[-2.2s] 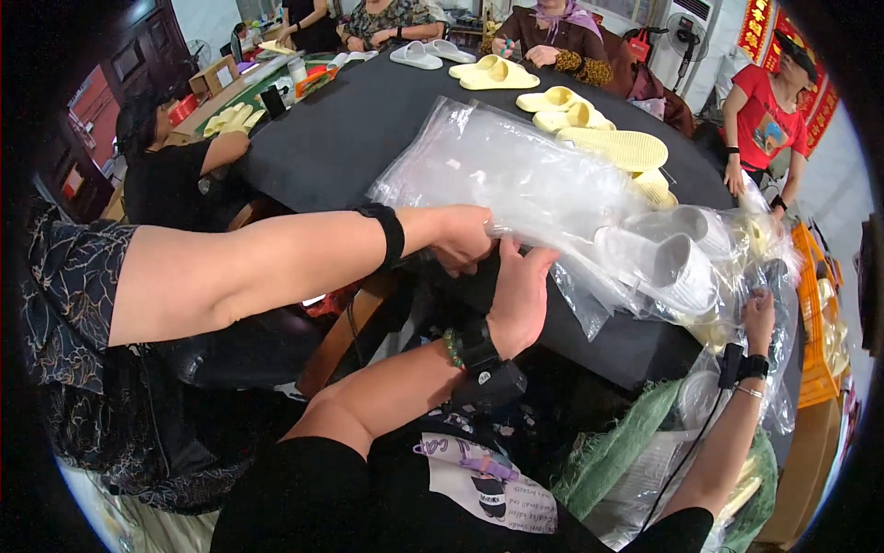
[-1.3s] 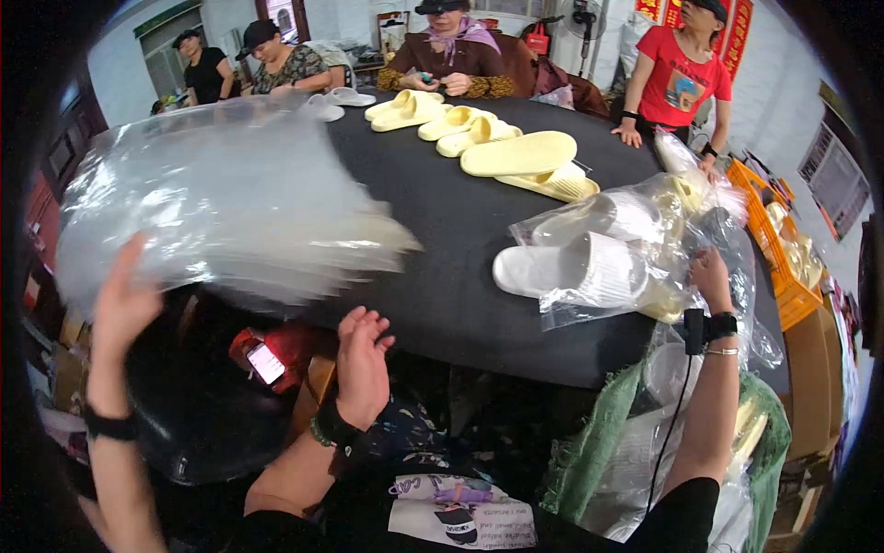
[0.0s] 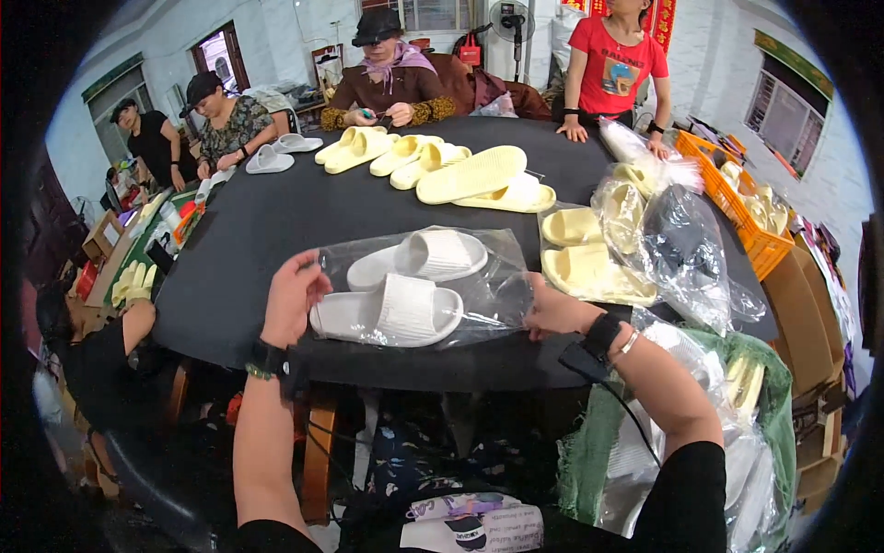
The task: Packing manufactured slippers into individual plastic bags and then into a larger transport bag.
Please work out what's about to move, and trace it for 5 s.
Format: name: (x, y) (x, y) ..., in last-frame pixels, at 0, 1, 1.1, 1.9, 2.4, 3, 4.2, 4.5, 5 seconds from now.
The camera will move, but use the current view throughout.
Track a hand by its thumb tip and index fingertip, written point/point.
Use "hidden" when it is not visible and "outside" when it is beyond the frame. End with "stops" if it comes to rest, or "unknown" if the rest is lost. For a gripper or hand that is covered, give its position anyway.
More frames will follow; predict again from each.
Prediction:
pair of white slippers: (403, 286) (405, 294) (407, 293) (380, 279) stops
clear plastic bag: (425, 286) (426, 299) (426, 298) (407, 297) (395, 296) (398, 293) (407, 292) stops
left hand: (317, 262)/(320, 251) (336, 309)/(341, 311) (332, 298)/(337, 300) (288, 289)/(303, 292) (320, 313)/(318, 261) (319, 244)/(321, 244) (295, 299)/(306, 284) (303, 303)/(313, 289) (317, 290)/(326, 279)
right hand: (527, 320)/(530, 290) (458, 273)/(479, 246) (456, 271)/(477, 244) (466, 262)/(483, 232) (477, 257)/(490, 236) (494, 255)/(494, 240) (496, 246)/(499, 240) (497, 248)/(498, 240) (497, 253)/(498, 243)

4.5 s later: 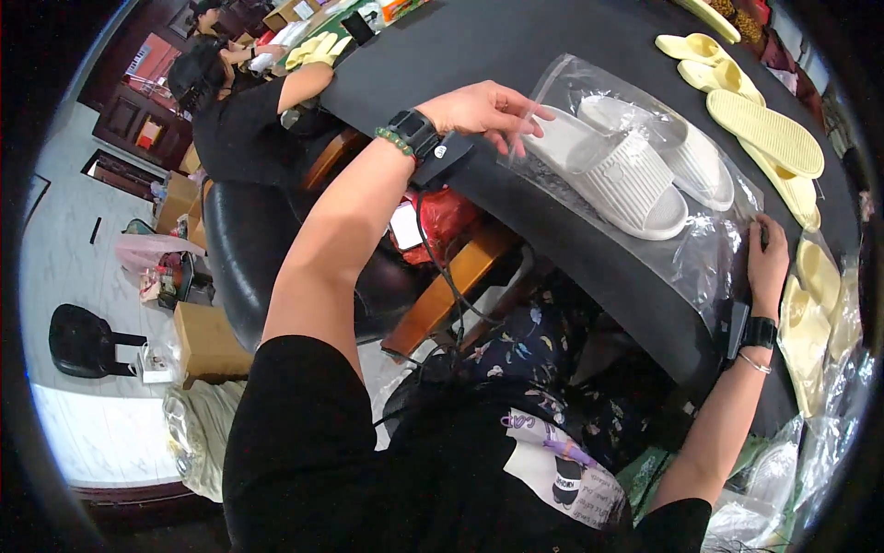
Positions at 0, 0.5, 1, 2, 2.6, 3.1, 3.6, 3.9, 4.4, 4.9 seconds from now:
pair of white slippers: (635, 165) (635, 165) (649, 171) (520, 113) (709, 201) (627, 159) (471, 54) (502, 76) (588, 49) (588, 49)
pair of yellow slippers: (768, 149) (768, 149) (768, 149) (768, 149) (768, 149) (768, 149) (768, 149) (768, 149) (768, 146) (783, 138)
left hand: (534, 129)/(551, 119) (559, 124)/(573, 119) (584, 147)/(626, 113) (503, 99)/(510, 89) (671, 175)/(663, 165) (589, 140)/(588, 132) (445, 52)/(433, 37) (487, 65)/(474, 36) (741, 128)/(750, 80) (756, 128)/(777, 78)
right hand: (755, 225)/(759, 217) (750, 228)/(756, 219) (743, 232)/(749, 223) (733, 228)/(747, 219) (694, 306)/(740, 224) (693, 305)/(738, 227) (695, 312)/(740, 231) (692, 311)/(740, 234) (681, 300)/(729, 225) (674, 295)/(723, 218)

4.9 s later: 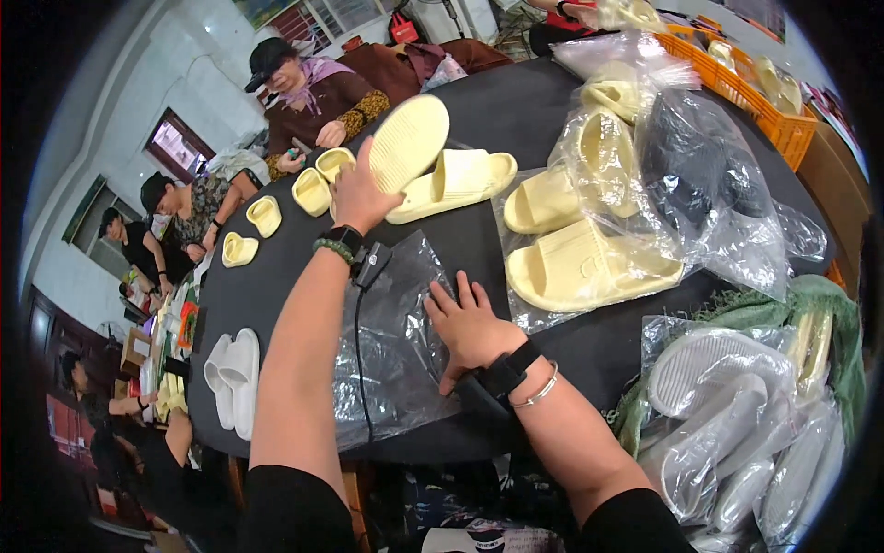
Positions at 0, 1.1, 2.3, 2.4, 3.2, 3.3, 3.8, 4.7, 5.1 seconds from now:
pair of yellow slippers: (425, 163) (202, 284) (210, 314) (205, 310) (217, 319) stops
yellow slippers in a clear bag: (577, 243) (577, 243) (577, 243) (577, 243) (583, 242) (582, 236) (584, 233) (571, 244) (394, 252)
left hand: (398, 196)/(369, 138) (182, 299)/(161, 292) (235, 352)/(223, 344) (234, 335)/(222, 327) (520, 215)/(527, 233) (514, 204)/(529, 219) (510, 194)/(535, 206) (501, 203)/(511, 206) (308, 251)/(331, 242)
right hand: (453, 391)/(432, 299) (469, 385)/(444, 291) (458, 385)/(437, 296) (456, 386)/(433, 296) (444, 384)/(417, 309) (444, 385)/(417, 311) (443, 396)/(417, 324) (435, 379)/(422, 309) (444, 381)/(426, 307)

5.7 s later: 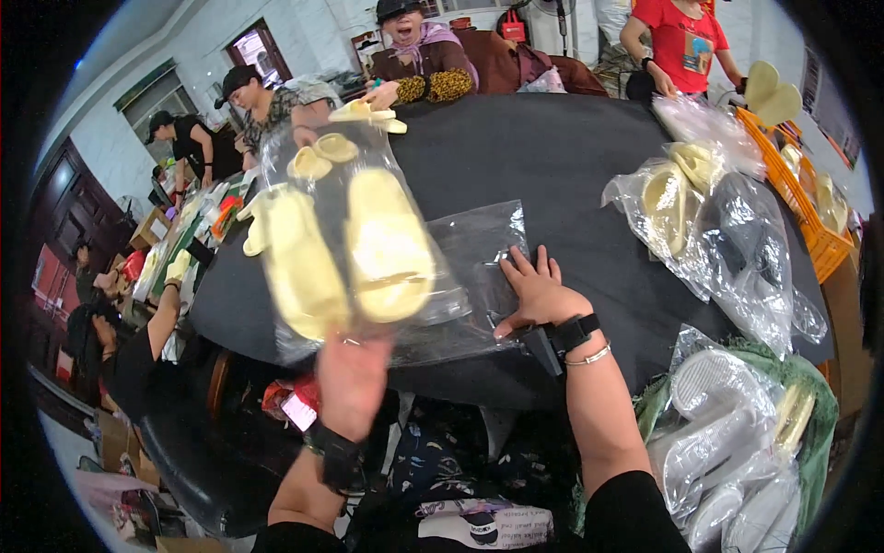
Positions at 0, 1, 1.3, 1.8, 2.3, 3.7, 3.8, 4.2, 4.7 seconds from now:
yellow slippers in a clear bag: (348, 249) (386, 289) (409, 258) (441, 270) (436, 271) (436, 253) (424, 255) (417, 281) (422, 278)
left hand: (332, 322)/(355, 308) (374, 376)/(373, 366) (402, 289)/(400, 279) (536, 357)/(528, 332) (296, 298)/(297, 312) (302, 264)/(310, 258) (293, 268)/(298, 257) (296, 302)/(296, 290) (336, 329)/(329, 317)
right hand: (499, 340)/(505, 261) (483, 273)/(496, 234) (515, 239)/(527, 231) (515, 267)/(532, 235) (524, 281)/(533, 238) (538, 266)/(526, 224) (534, 267)/(521, 222) (529, 292)/(518, 246) (538, 290)/(526, 249)

